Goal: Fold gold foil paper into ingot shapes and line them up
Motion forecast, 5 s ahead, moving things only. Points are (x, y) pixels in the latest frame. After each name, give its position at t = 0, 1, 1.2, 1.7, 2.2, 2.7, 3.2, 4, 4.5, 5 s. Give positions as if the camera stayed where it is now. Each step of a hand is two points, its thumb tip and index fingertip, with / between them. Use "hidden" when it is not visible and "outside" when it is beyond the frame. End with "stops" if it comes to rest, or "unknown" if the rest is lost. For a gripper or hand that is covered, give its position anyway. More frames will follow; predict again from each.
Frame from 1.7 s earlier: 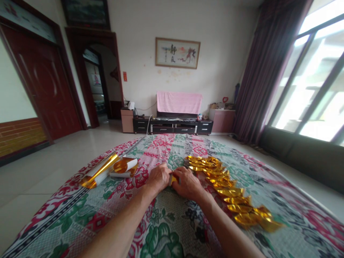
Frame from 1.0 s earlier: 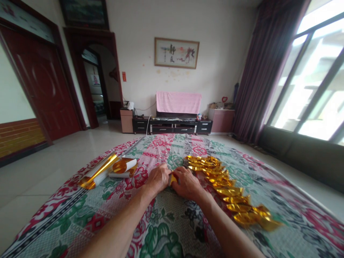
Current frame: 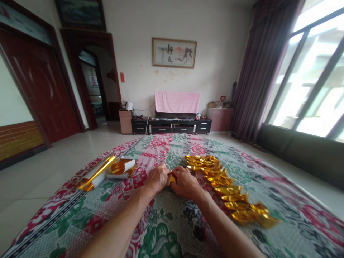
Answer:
left hand: (168, 173)/(170, 177) (166, 173)/(171, 175) (166, 173)/(170, 173) (166, 173)/(168, 176) (166, 174)/(168, 177) (164, 177)/(166, 180) (162, 178)/(165, 180) stops

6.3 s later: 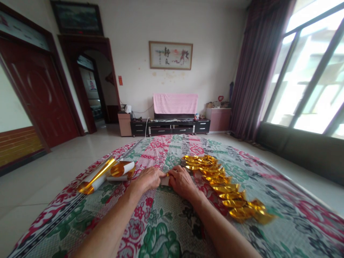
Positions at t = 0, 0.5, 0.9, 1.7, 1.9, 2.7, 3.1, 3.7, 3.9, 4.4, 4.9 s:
left hand: (159, 179)/(167, 178) (155, 184)/(163, 179) (160, 186)/(164, 180) (159, 182)/(165, 182) (162, 180)/(166, 182) (162, 180)/(167, 180) (162, 181)/(166, 181) (163, 180)/(168, 183) (165, 179)/(168, 182) stops

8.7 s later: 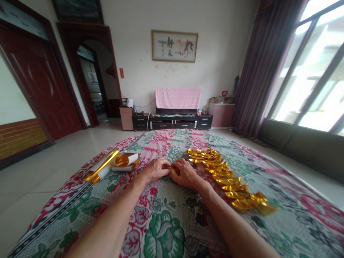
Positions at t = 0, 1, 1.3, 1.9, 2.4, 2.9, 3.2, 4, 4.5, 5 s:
right hand: (172, 174)/(171, 168) (172, 173)/(173, 170) (172, 171)/(174, 171) (175, 170)/(174, 166) (176, 170)/(176, 169) (175, 169)/(175, 171) (176, 170)/(176, 171) (181, 168)/(176, 166) (182, 167)/(178, 165) (177, 169)/(172, 171)

